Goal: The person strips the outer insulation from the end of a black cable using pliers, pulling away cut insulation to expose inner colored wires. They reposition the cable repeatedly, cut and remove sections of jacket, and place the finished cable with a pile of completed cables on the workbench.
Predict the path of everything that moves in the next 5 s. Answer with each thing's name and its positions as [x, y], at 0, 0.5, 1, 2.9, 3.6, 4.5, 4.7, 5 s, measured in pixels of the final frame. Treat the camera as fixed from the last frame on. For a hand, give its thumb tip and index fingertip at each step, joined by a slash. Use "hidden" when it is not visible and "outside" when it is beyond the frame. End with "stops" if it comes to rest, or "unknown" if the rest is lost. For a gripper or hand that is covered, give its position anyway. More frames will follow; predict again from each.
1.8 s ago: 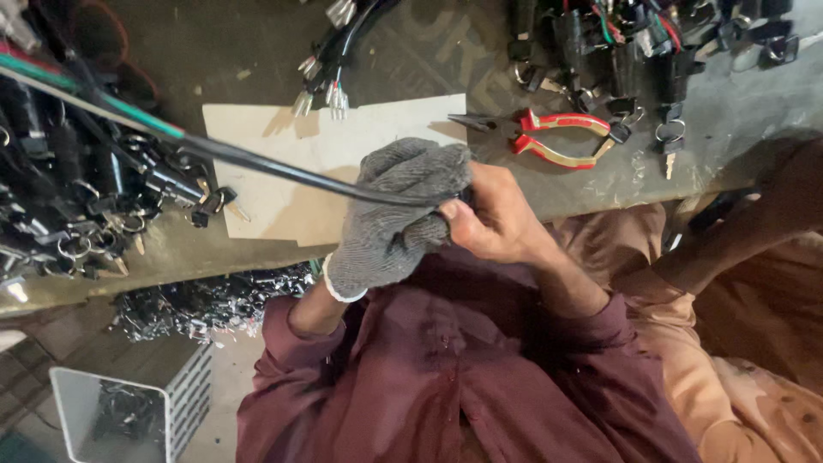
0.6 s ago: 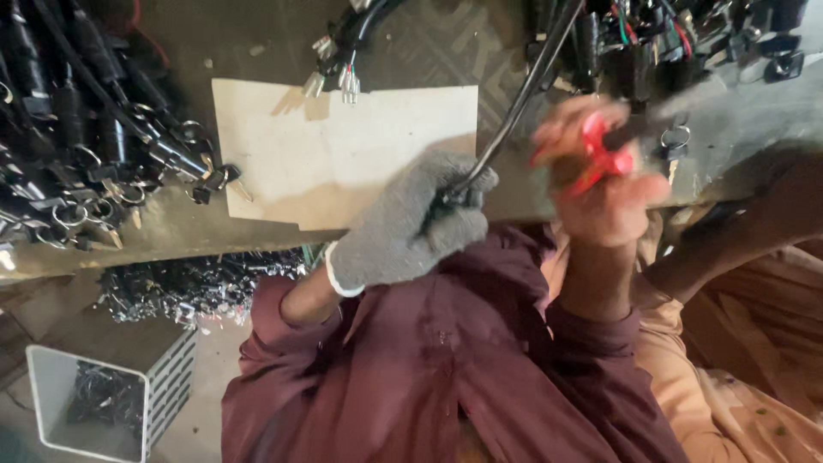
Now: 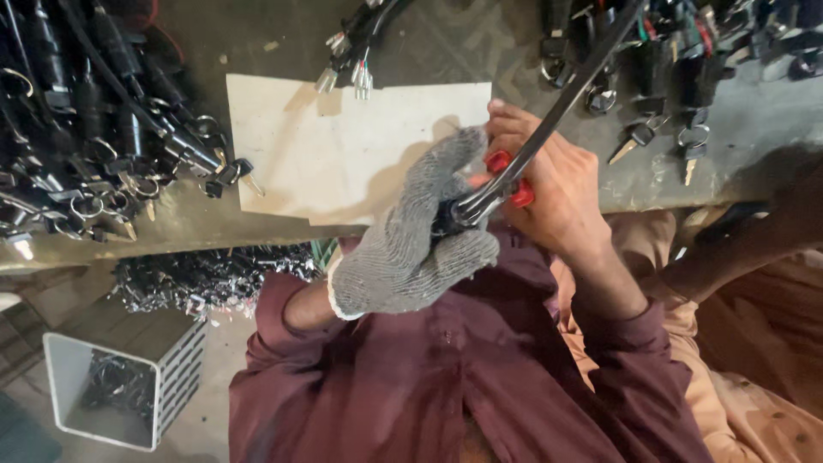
red and yellow needle-nose pliers: [502, 184] [497, 176] [503, 193] [517, 142] stops
black cable with key switch: [512, 170] [509, 151] [516, 153] [208, 48] stops
black cable with key switch: hidden hidden hidden hidden [652, 203] [602, 296] [528, 245] [428, 159]
left hand: [483, 253]/[454, 147] [473, 220]/[457, 141] [461, 205]/[446, 157] [492, 186]/[478, 110] [495, 236]/[513, 205] [543, 315]/[547, 295] [506, 255]/[517, 232] [454, 176]/[453, 142]
right hand: [485, 178]/[503, 158] [480, 168]/[492, 149] [491, 188]/[514, 174] unknown

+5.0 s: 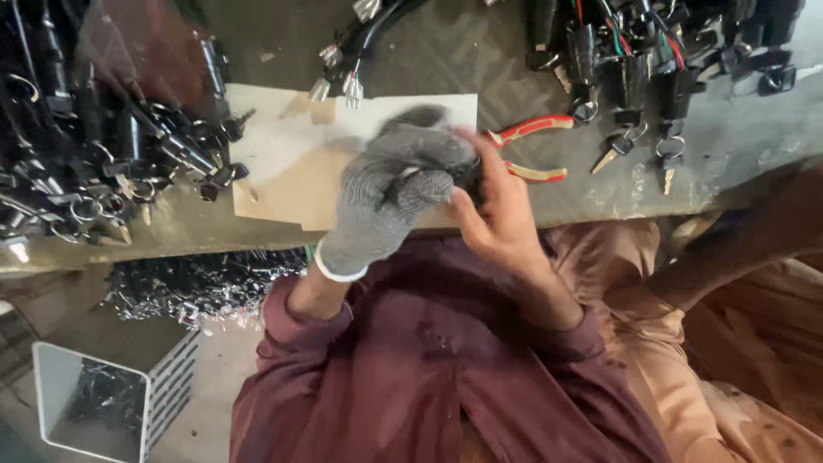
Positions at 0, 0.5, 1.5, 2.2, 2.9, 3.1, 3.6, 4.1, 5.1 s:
red and yellow needle-nose pliers: [508, 148] [508, 148] [508, 148] [508, 148] [508, 148] [508, 148] [528, 162] [483, 206] [489, 198]
black cable with key switch: [418, 167] [367, 157] [372, 184] [370, 191] [412, 143] [426, 128] [465, 169] [499, 188] [512, 156]
left hand: [441, 183]/[441, 150] [440, 184]/[440, 161] [457, 215]/[440, 155] [445, 220]/[456, 179] [440, 208]/[446, 195] [429, 201]/[437, 158] [427, 209]/[430, 185] [473, 263]/[448, 169] [434, 202]/[431, 158]
right hand: [447, 197]/[466, 137] [486, 185]/[489, 155] [467, 211]/[474, 174] [456, 210]/[438, 198] [445, 227]/[431, 196] [438, 221]/[463, 173] [495, 193]/[529, 156] [452, 186]/[483, 169] [467, 202]/[494, 183]

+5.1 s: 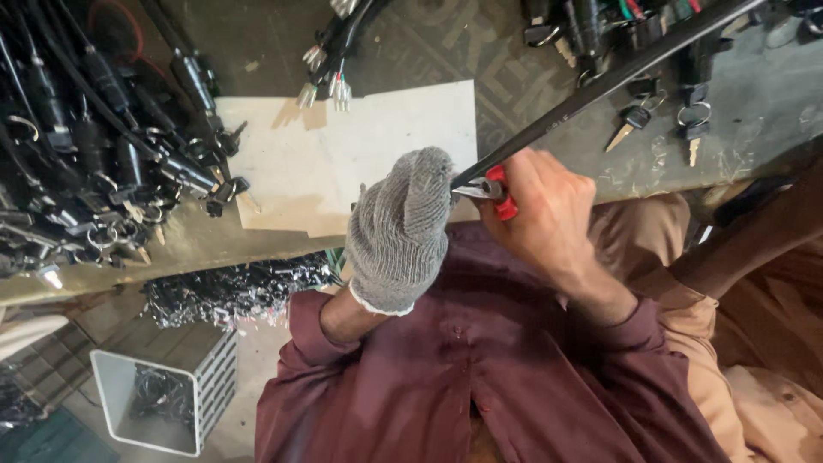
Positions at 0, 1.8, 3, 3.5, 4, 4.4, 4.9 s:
red and yellow needle-nose pliers: [494, 190] [495, 134] stops
black cable with key switch: [514, 144] [180, 97] stops
black cable with key switch: hidden hidden [391, 205] [616, 313] [406, 146] [395, 203] [384, 196]
left hand: [440, 196]/[430, 154] [486, 188]/[490, 122] [384, 204]/[402, 198] [548, 323]/[560, 312] [437, 198]/[446, 167] [454, 199]/[445, 169] [472, 202]/[450, 161]
right hand: [475, 192]/[501, 170] outside [429, 223]/[450, 214] outside/[814, 355] [466, 186]/[450, 158] [480, 191]/[484, 151] [480, 195]/[478, 155]

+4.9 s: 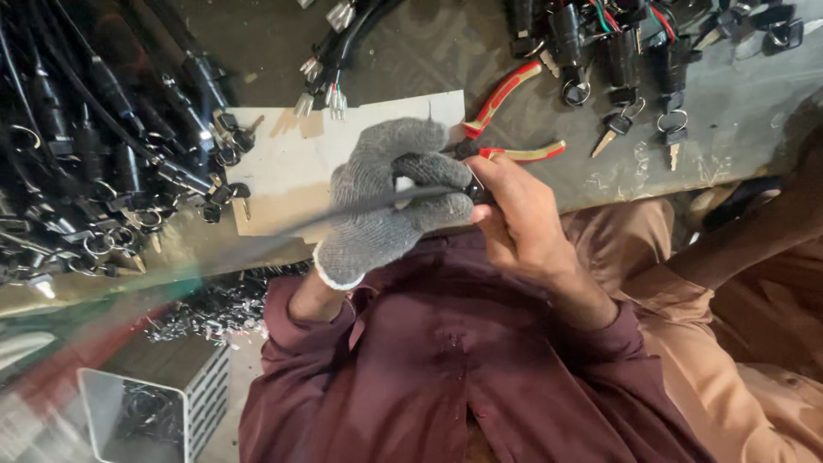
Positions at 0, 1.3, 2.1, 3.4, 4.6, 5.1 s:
red and yellow needle-nose pliers: [484, 140] [484, 140] [530, 131] [487, 197] [475, 187] [485, 130]
black cable with key switch: [379, 202] [474, 120] [459, 114] [506, 166] [493, 161] [341, 138]
left hand: [465, 206]/[443, 166] [472, 193]/[480, 178] [433, 196]/[443, 148] [452, 216]/[429, 164] [452, 213]/[431, 137] [284, 162]/[165, 105]
right hand: [472, 200]/[469, 161] [481, 199]/[454, 174] [487, 166]/[513, 117] [472, 191]/[494, 175] [457, 182]/[479, 152] unknown

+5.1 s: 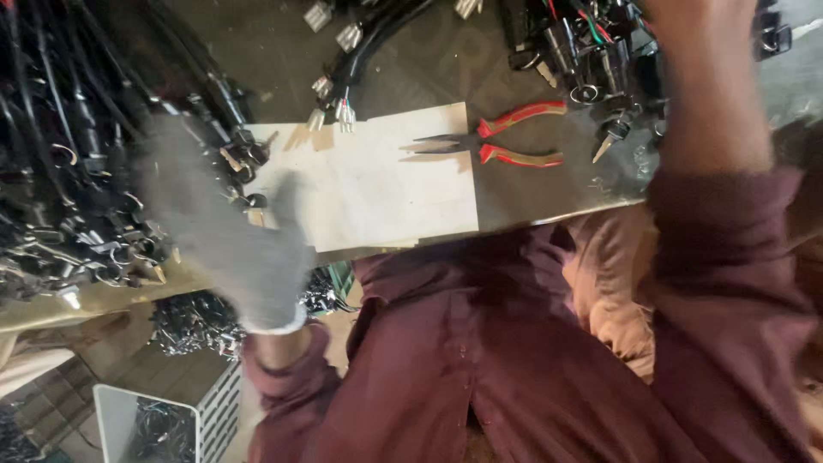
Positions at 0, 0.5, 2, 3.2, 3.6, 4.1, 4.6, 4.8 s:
black cable with key switch: [352, 145] [180, 119] stops
black cable with key switch: hidden hidden [569, 282] [372, 190] [382, 199] [578, 157] [452, 195] [415, 136]
left hand: [298, 172]/[190, 121] [498, 214]/[455, 131] [534, 307]/[554, 287] [430, 208]/[394, 155] [243, 178]/[294, 155] [547, 215]/[548, 165] [425, 167]/[449, 145] [419, 151]/[415, 135]

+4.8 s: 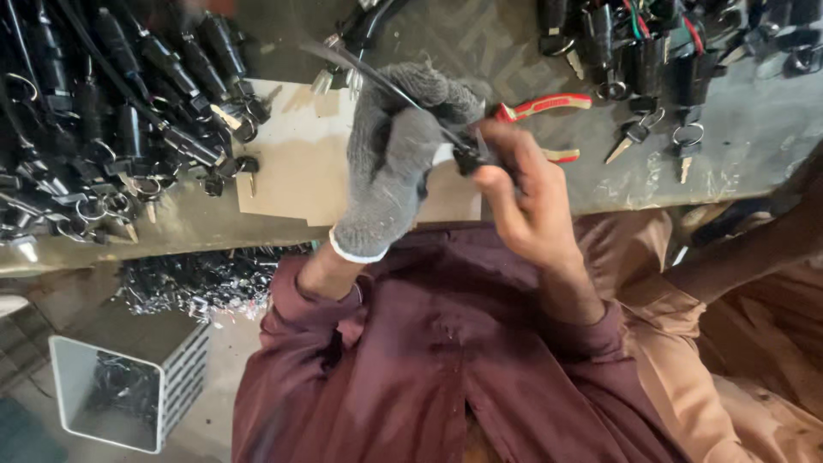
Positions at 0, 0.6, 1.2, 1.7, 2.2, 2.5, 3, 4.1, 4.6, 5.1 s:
red and yellow needle-nose pliers: [514, 122] [514, 122] [514, 122] [514, 122] [514, 122] [514, 122] [563, 121] [500, 191] [502, 193] [509, 194]
black cable with key switch: [424, 113] [386, 195] [405, 137] [385, 167] [389, 192] [446, 99] [491, 125] [509, 169] [524, 151] [539, 212]
left hand: [428, 130]/[425, 111] [468, 198]/[459, 172] [472, 186]/[463, 158] [466, 209]/[477, 173] [467, 226]/[473, 213] [468, 193]/[472, 134] [453, 197]/[473, 176] [475, 235]/[446, 166] [443, 200]/[448, 157] [479, 257]/[505, 191]
right hand: [487, 171]/[488, 134] [478, 198]/[484, 156] [485, 186]/[479, 151] [475, 196]/[450, 171] [464, 227]/[434, 202] [462, 213]/[491, 145] [524, 152]/[546, 116] [471, 182]/[494, 164] [488, 189]/[507, 171] [453, 185]/[497, 174]

